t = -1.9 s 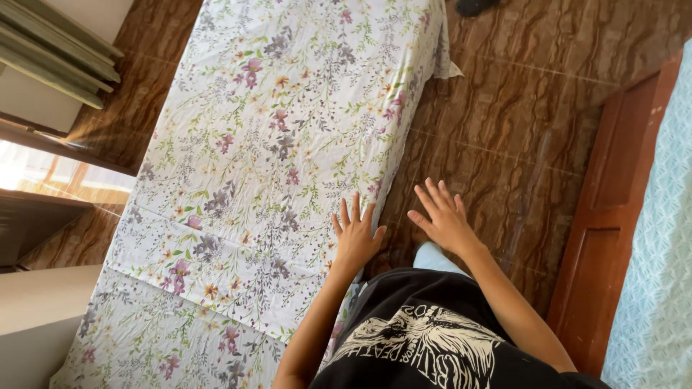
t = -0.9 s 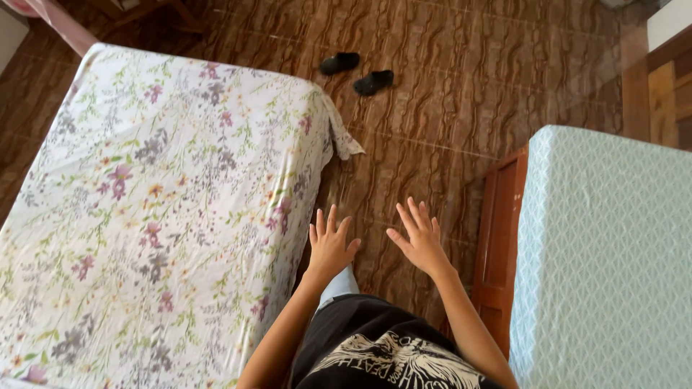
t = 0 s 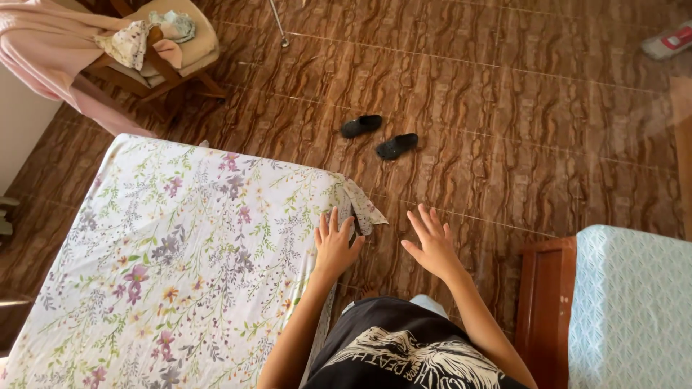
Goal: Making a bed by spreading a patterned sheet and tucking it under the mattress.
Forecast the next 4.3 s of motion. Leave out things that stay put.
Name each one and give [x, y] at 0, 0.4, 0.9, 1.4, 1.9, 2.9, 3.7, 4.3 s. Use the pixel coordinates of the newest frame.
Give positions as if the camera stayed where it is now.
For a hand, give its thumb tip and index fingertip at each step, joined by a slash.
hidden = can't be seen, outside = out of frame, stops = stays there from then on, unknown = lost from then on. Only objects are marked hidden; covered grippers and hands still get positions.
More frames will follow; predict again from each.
white floral bed sheet: [178, 265] [178, 265] [178, 265] [178, 265] [178, 265] [178, 265] [291, 273] [282, 257]
left hand: [363, 239]/[352, 217] [350, 206]/[334, 192] [368, 163]/[350, 159] [345, 171]/[329, 169] [336, 188]/[321, 186] [332, 210]/[330, 212] [353, 257]/[353, 257] [342, 252]/[338, 246]
right hand: [402, 243]/[409, 212] [384, 200]/[380, 173] [397, 139]/[382, 118] [377, 146]/[361, 131] [369, 160]/[354, 144] [361, 169]/[343, 159] [317, 180]/[310, 170] [315, 166]/[313, 167]

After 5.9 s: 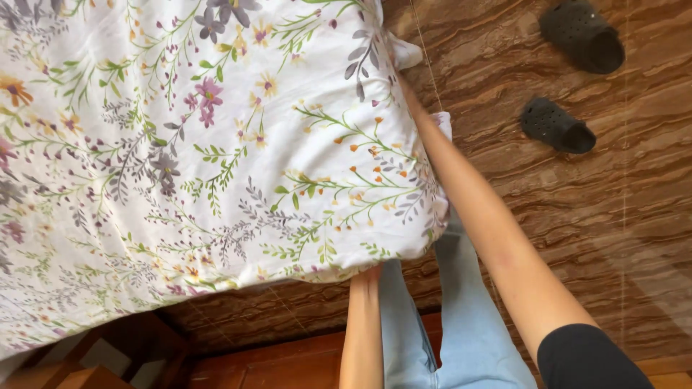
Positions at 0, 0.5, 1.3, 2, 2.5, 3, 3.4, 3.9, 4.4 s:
white floral bed sheet: [205, 151] [199, 144] [224, 137] [193, 133] [118, 78] stops
left hand: [281, 231]/[297, 212] [298, 228]/[313, 211] [360, 215]/[375, 206] [363, 227]/[369, 221] [432, 269]/[422, 245] outside/[585, 339] outside unknown
right hand: [389, 81]/[379, 71] [379, 131]/[377, 120] [419, 217]/[419, 206] [430, 217]/[431, 213] [458, 256]/[476, 233] outside unknown

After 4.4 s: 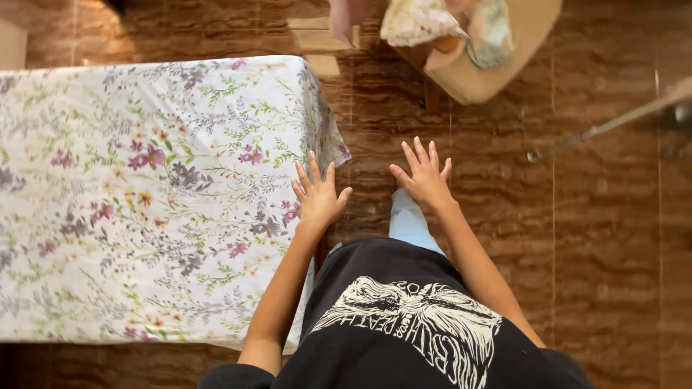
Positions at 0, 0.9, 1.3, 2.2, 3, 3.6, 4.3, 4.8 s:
white floral bed sheet: [157, 200] [157, 200] [157, 200] [157, 200] [230, 129] [228, 126] [224, 139] [207, 141]
left hand: [349, 191]/[330, 163] [303, 60]/[271, 57] [256, 28]/[225, 33] [271, 54]/[283, 83] [307, 96]/[310, 105] [313, 95]/[316, 107] [302, 100]/[318, 117] [301, 105]/[291, 119]
right hand: [393, 170]/[405, 144] [324, 23]/outside outside [222, 32]/[207, 54] [280, 86]/[275, 103] [245, 70]/[258, 77] [238, 59]/[253, 73] [228, 44]/[245, 57]

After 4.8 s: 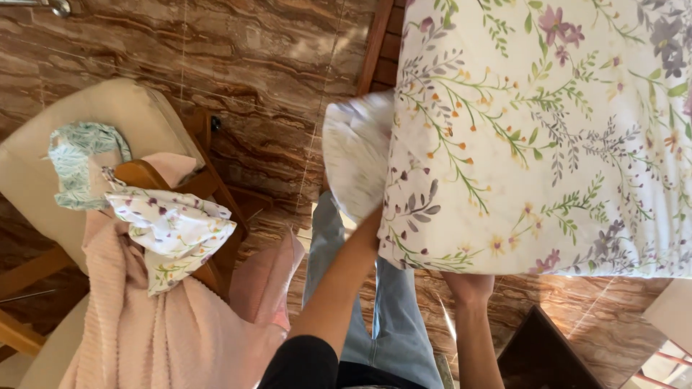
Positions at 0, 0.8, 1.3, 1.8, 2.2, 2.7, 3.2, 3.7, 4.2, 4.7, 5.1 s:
white floral bed sheet: [535, 135] [507, 149] [504, 156] [504, 167] [509, 162] [509, 157] [508, 144] [503, 177] [499, 202] [509, 211] [525, 224]
left hand: [395, 127]/[416, 114] [394, 247]/[415, 241] [401, 271]/[402, 273] [381, 216]/[374, 208] [359, 223]/[365, 222] [337, 188]/[336, 181] [362, 208]/[373, 208] [384, 260]/[372, 250] [375, 270]/[371, 260] [385, 302]/[389, 296] [395, 283]/[362, 275]
right hand: [488, 241]/[465, 220] [452, 209]/[435, 197] [402, 237]/[412, 229] [411, 270]/[422, 275] [413, 262]/[416, 259] [435, 225]/[433, 216] [463, 215]/[448, 209] [440, 224]/[438, 226] [471, 235]/[471, 231] [442, 260]/[437, 265] [479, 318]/[470, 306]

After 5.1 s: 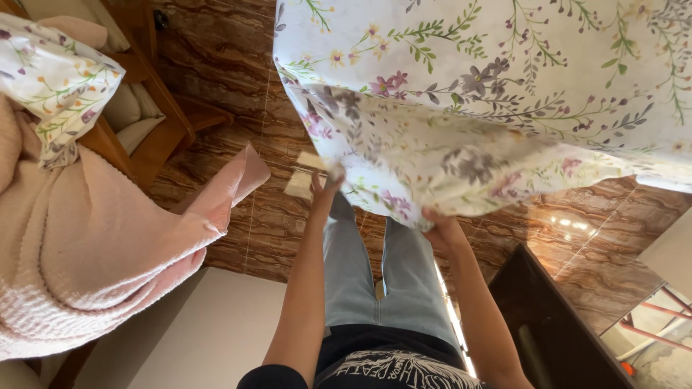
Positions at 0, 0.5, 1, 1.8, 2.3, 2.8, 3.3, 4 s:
white floral bed sheet: [481, 97] [496, 82] [494, 80] [501, 52] [495, 51] [467, 60] [455, 61] [443, 60]
left hand: [340, 174]/[313, 171] [340, 109]/[329, 95] [327, 100]/[329, 94] [333, 66]/[324, 66] [312, 62]/[310, 59] [281, 77]/[271, 64] [312, 91]/[301, 94] [287, 78]/[304, 70]
right hand: [423, 208]/[419, 201] [508, 224]/[513, 199] [521, 190]/[536, 171] [563, 62]/[571, 53] [472, 89]/[477, 87] [420, 120]/[432, 112] [416, 118]/[423, 125] [400, 125]/[400, 124]

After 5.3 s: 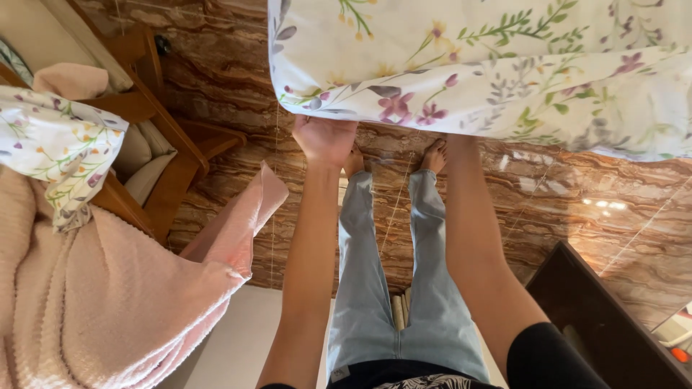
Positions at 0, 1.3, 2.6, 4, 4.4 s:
white floral bed sheet: [481, 70] [514, 63] [471, 72] [455, 45] [451, 42]
left hand: [304, 99]/[327, 76] [307, 103]/[330, 88] [329, 123]/[330, 119] [337, 109]/[337, 109] [333, 99]/[328, 101]
right hand: [475, 101]/[452, 74] [444, 149]/[436, 142] [349, 146]/[343, 135] [316, 96]/[312, 100] [307, 99]/[305, 101]

